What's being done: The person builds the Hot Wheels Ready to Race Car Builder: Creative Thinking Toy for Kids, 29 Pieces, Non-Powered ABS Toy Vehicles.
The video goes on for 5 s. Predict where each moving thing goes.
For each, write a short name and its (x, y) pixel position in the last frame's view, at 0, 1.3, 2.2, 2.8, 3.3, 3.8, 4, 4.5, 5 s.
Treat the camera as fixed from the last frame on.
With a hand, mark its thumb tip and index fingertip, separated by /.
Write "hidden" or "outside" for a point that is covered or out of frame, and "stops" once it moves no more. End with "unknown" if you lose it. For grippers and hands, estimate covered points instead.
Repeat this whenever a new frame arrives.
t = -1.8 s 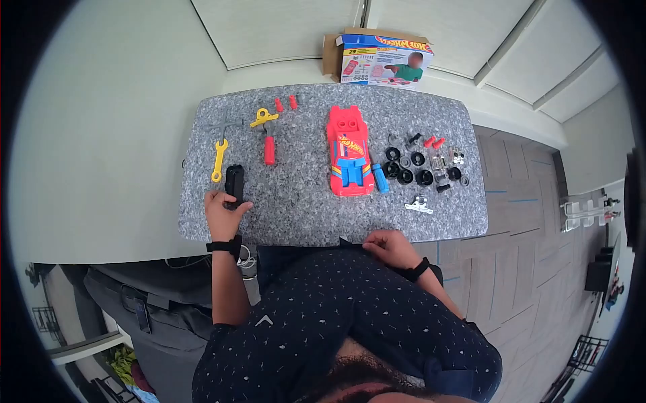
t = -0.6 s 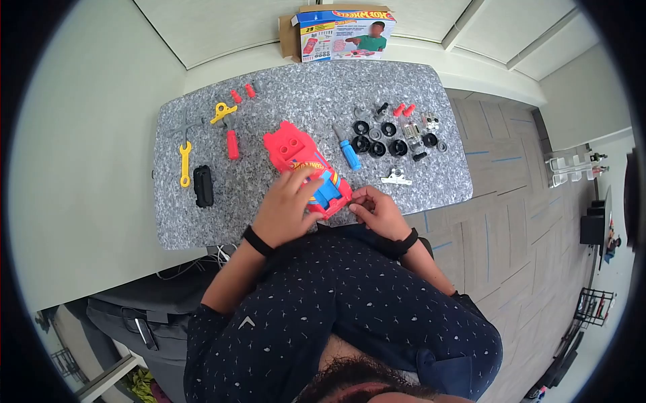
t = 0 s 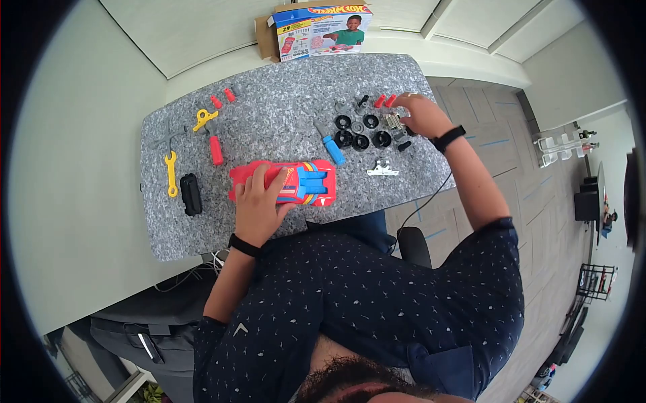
chrome exhaust piece: (394, 121) (310, 177) (313, 176) (315, 171) stops
chrome engine block with two holes: (411, 110) (411, 110) (411, 110) (414, 107) (395, 120) (266, 192) (253, 185) (256, 187) (260, 188)
left hand: (290, 207)/(282, 170) (292, 208)/(282, 171) (294, 206)/(282, 170) (285, 205)/(266, 168) (260, 210)/(235, 181) (272, 202)/(267, 179) (260, 192)/(257, 169) (265, 205)/(255, 169) (273, 204)/(261, 172)
right hand: (404, 117)/(394, 105) (301, 192)/(309, 166) (321, 181)/(317, 167) (404, 111)/(418, 98) (391, 127)/(391, 110) (295, 198)/(290, 190) (311, 186)/(309, 179) stops

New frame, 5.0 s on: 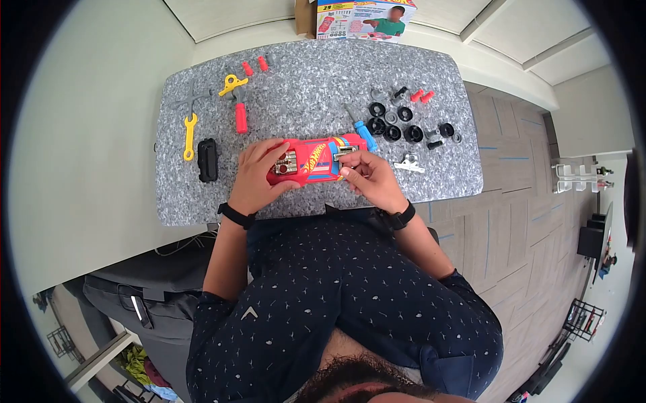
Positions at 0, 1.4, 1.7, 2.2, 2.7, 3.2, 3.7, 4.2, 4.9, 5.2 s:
red screw: (417, 96) (423, 87) (334, 130) (274, 150) (282, 156) (280, 156) (280, 156) hidden hidden hidden
blue-handled screwdriver: (364, 134) (364, 134) (364, 134) (364, 134) (364, 134) (365, 134) (375, 134) (289, 152) (265, 146) (264, 147)
left hand: (295, 182)/(288, 147) (249, 175)/(228, 141) (271, 168)/(261, 139) (277, 156)/(274, 139) (282, 160)/(284, 146) (274, 165)/(273, 142) (262, 163)/(259, 144) (286, 162)/(284, 140) (282, 154)/(278, 144) (281, 159)/(280, 148)
right hand: (341, 171)/(340, 163) (427, 83)/(425, 81) (349, 140)/(352, 131) (347, 162)/(345, 158) (429, 147)/(430, 146) (375, 157)/(376, 140) (392, 143)/(394, 133) (313, 153)/(301, 138) (278, 145)/(260, 132) (268, 156)/(257, 136)

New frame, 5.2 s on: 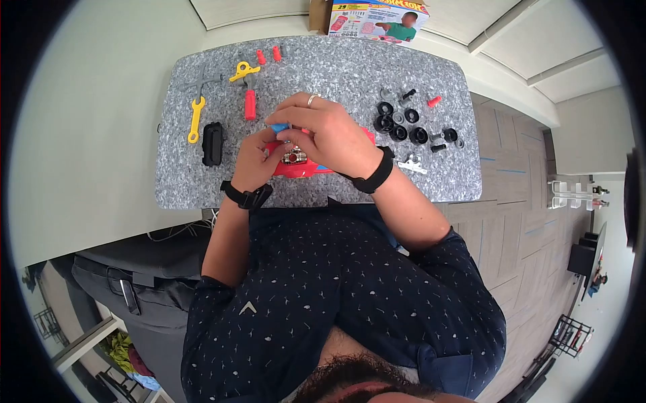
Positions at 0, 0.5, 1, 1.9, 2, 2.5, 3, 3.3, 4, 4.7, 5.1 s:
red toy car body: (305, 165) (305, 165) (310, 168) (308, 167) (309, 167) (310, 168) (310, 169) (309, 169) (323, 148) stops
red screw: (434, 102) (434, 102) (434, 102) (434, 102) (434, 102) (434, 102) (434, 102) (434, 102) (434, 102) (397, 125) (304, 164)
blue-handled screwdriver: (281, 129) (287, 125) (290, 122) (287, 132) (287, 125) (281, 132) (281, 127) (282, 124) (461, 106) (436, 128) (356, 167)
left hand: (290, 147)/(290, 136) (287, 144)/(288, 127) (294, 150)/(295, 134) (288, 145)/(293, 139) (293, 147)/(295, 139) (303, 163)/(295, 147) (304, 164)/(294, 146) (302, 163)/(295, 144) (280, 159)/(279, 128) (286, 172)/(285, 141) (305, 173)/(303, 153)
right hand: (281, 140)/(272, 119) (281, 138)/(278, 116) (282, 135)/(287, 116) (281, 136)/(273, 120) (281, 134)/(275, 121) (278, 142)/(268, 125) (279, 138)/(271, 121) (279, 135)/(270, 114) (451, 107)/(455, 96) (410, 131)/(411, 122) (332, 173)/(332, 157)

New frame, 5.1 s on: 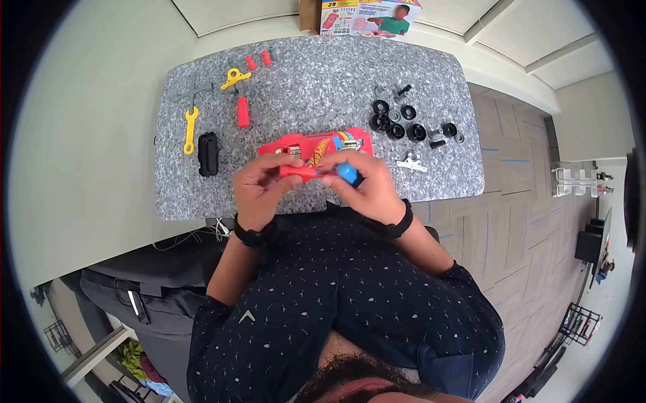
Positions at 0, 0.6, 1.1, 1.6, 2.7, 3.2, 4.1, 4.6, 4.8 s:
red screw: (297, 172) (282, 165) hidden hidden hidden hidden hidden hidden hidden
blue-handled screwdriver: (348, 174) (371, 163) (296, 147) (270, 160) (272, 154) (268, 157) (269, 157) (273, 154) (274, 153)
left hand: (298, 181)/(296, 161) (288, 171)/(288, 149) (289, 173)/(283, 153) (280, 168)/(279, 158) (279, 163)/(277, 145) (279, 167)/(276, 146) (279, 166)/(281, 151) stops
right hand: (326, 180)/(325, 164) (366, 159)/(355, 142) (295, 155)/(280, 133) (280, 164)/(258, 149) (278, 162)/(271, 147) (276, 162)/(270, 152) (274, 162)/(269, 147) (278, 165)/(272, 150) (276, 167)/(271, 149)

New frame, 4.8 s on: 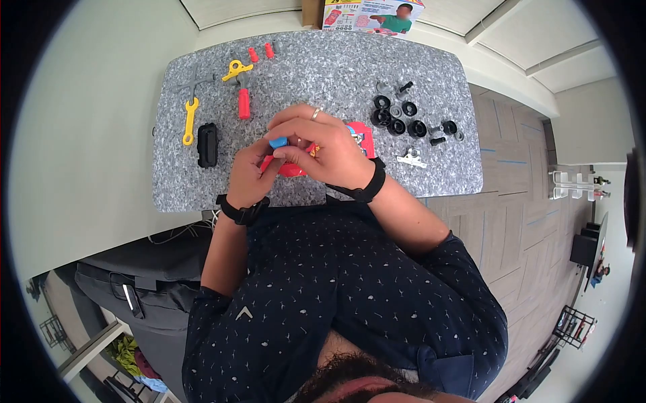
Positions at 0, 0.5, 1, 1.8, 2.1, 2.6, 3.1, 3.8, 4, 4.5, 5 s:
red toy car body: (312, 150) (312, 150) (308, 151) (316, 153) (321, 145) (328, 145) (326, 143) (322, 151) stops
blue-handled screwdriver: (278, 142) (281, 143) (279, 143) (291, 143) (412, 134) (399, 127) (410, 137) (392, 170) (391, 170) (396, 154) (376, 158)
black wheel: (396, 127) (396, 127) (396, 127) (396, 127) (396, 127) (394, 126) (398, 128) (367, 156) (367, 156) (355, 157) (355, 157)
left hand: (282, 156)/(287, 141) (283, 158)/(287, 148) (297, 164)/(291, 140) (297, 170)/(294, 139) (300, 172)/(298, 134) (303, 184)/(309, 134) (286, 170)/(287, 124) (279, 166)/(277, 133) (274, 165)/(277, 133) (275, 165)/(278, 133) (321, 181)/(307, 129)
right hand: (279, 156)/(274, 138) (279, 157)/(271, 138) (275, 158)/(267, 136) (290, 159)/(284, 135) (406, 137)/(416, 116) (388, 137)/(401, 117) (392, 142)/(398, 118) (360, 176)/(367, 150) (362, 177)/(369, 150) (380, 160)/(380, 134) (369, 165)/(359, 142)

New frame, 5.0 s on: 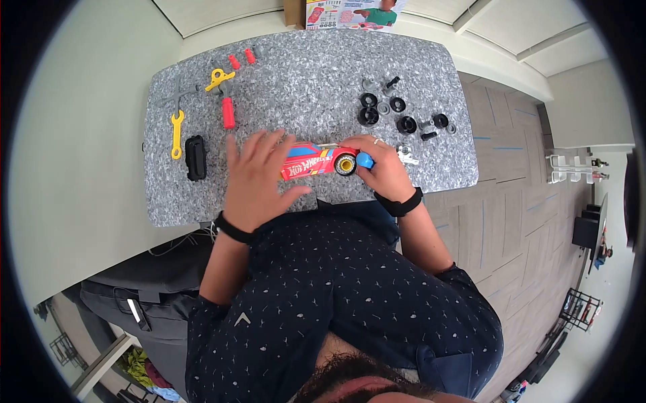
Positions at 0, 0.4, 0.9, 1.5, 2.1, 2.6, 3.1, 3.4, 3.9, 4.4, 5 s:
red toy car body: (305, 161) (291, 160) stops
blue-handled screwdriver: (364, 160) (379, 144) (386, 110) (368, 155) (360, 169) (388, 155) (393, 124) (387, 99) (378, 154) (365, 168) (363, 163)
gray hub ring: (383, 108) (383, 108) (381, 105) (337, 164) stops
gray screw: (387, 90) (387, 90) (387, 90) (387, 90) (387, 90) (387, 90) (387, 90) (386, 88) (353, 154) (339, 167) (338, 166)
left hand: (309, 189)/(290, 137) (338, 180)/(332, 142) (341, 182)/(332, 144) (336, 181)/(331, 143) (329, 183)/(332, 143) (332, 182)/(333, 142) (330, 180)/(333, 142) (329, 182)/(333, 144) (335, 180)/(332, 141) (335, 183)/(332, 142) (343, 187)/(329, 148)
right hand: (358, 167)/(345, 145) (368, 148)/(366, 128) (383, 117)/(385, 107) (343, 165)/(343, 152) (338, 186)/(335, 161) (363, 159)/(367, 139) (385, 126)/(389, 107) (382, 103)/(388, 85) (346, 171)/(349, 145) (339, 175)/(334, 161) (375, 170)/(343, 149)

